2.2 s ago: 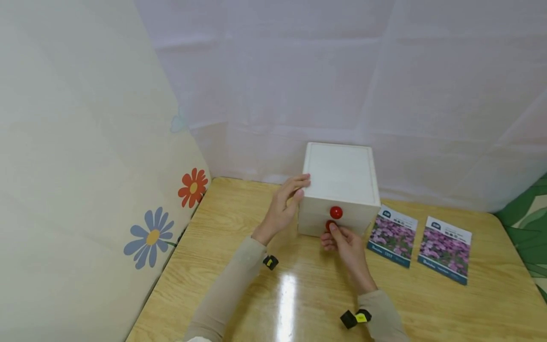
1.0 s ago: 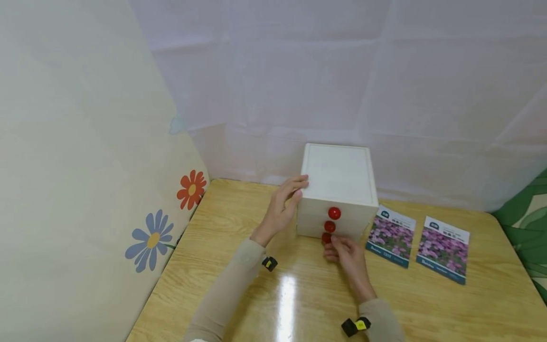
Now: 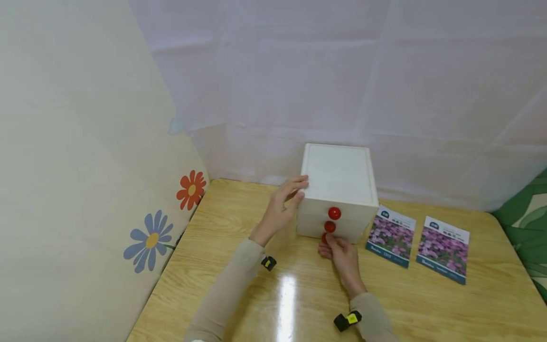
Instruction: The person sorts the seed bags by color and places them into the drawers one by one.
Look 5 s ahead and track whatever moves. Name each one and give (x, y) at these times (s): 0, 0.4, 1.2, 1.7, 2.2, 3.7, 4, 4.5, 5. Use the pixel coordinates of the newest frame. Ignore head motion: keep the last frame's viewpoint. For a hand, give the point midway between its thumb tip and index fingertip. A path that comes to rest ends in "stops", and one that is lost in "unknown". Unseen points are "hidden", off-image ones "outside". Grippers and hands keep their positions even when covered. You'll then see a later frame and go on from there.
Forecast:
white drawer with red knob: (325, 234) (325, 234) (327, 235) (328, 237) (329, 239) (329, 246) (328, 248) (328, 252) (328, 257)
right hand: (330, 238) (329, 239) (329, 241) (329, 244) (329, 248) (329, 262) (329, 264) (328, 273) (328, 283)

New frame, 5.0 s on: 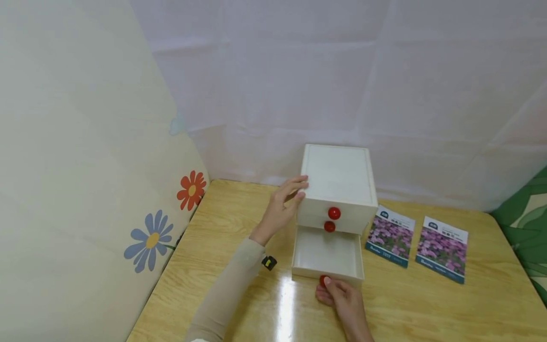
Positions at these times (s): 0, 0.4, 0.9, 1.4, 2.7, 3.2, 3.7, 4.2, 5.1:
left hand: (309, 190) (308, 190) (309, 190) (308, 190) (309, 203) (312, 221) (342, 243) (362, 257) (380, 268)
right hand: (327, 283) (327, 289) (327, 293) (326, 295) (351, 308) (375, 279) (390, 258) (397, 243) (403, 223)

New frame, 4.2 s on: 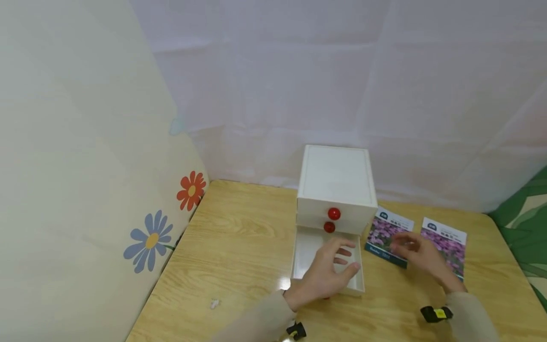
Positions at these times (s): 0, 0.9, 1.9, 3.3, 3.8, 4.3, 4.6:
purple flower seed packet: (389, 237) (388, 236) (390, 237) (408, 241) (412, 248) (418, 251) (415, 253)
left hand: (361, 257) (380, 269) (401, 268) (403, 254) (404, 255) (404, 256) (397, 256)
right hand: (396, 244) (403, 224) (419, 225) (445, 233) (450, 240) (453, 241) (450, 248)

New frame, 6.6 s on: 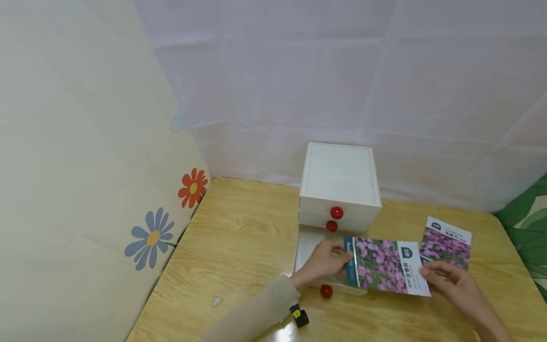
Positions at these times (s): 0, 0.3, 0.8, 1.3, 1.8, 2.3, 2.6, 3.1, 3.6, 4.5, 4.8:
purple flower seed packet: (386, 266) (380, 268) (364, 270) (351, 267) (340, 266) (334, 264) (334, 261) (332, 256) (330, 254) (331, 248) (331, 246)
left hand: (357, 260) (351, 264) (335, 263) (319, 263) (311, 262) (306, 258) (303, 263) (302, 268) (300, 266) (302, 257) (303, 253)
right hand: (425, 274) (419, 276) (403, 276) (391, 286) (380, 291) (372, 291) (370, 285) (366, 278) (364, 275) (364, 271) (364, 270)

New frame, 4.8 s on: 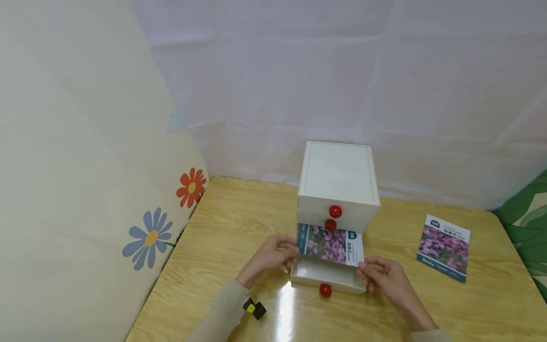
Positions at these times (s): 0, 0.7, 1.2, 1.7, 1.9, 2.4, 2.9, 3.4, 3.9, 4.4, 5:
left hand: (302, 253) (302, 246) (303, 245) (303, 245) (303, 245) (304, 243) (303, 242) (302, 244) (305, 245) (323, 253) (347, 262)
right hand: (363, 269) (363, 258) (363, 254) (363, 254) (363, 255) (362, 253) (362, 253) (363, 255) (367, 254) (399, 241) (422, 234)

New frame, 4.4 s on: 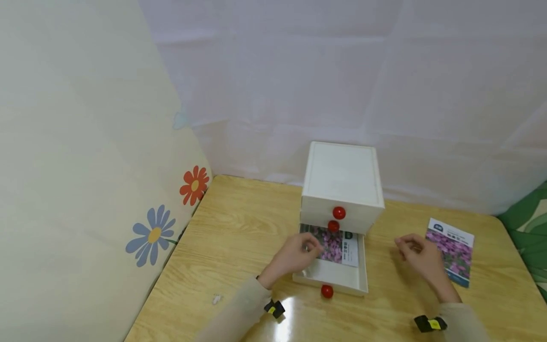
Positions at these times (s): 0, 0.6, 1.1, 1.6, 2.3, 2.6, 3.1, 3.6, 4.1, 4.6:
purple flower seed packet: (450, 250) (450, 250) (450, 250) (446, 252) (446, 252) (445, 253) (445, 260) (445, 264) (444, 267) (441, 266)
left hand: (325, 254) (349, 264) (364, 271) (374, 276) (385, 283) (395, 288) (410, 295) (414, 291) (415, 287) (413, 282)
right hand: (402, 243) (425, 237) (437, 234) (458, 233) (462, 237) (463, 239) (467, 243) (472, 246) (475, 249) (475, 251)

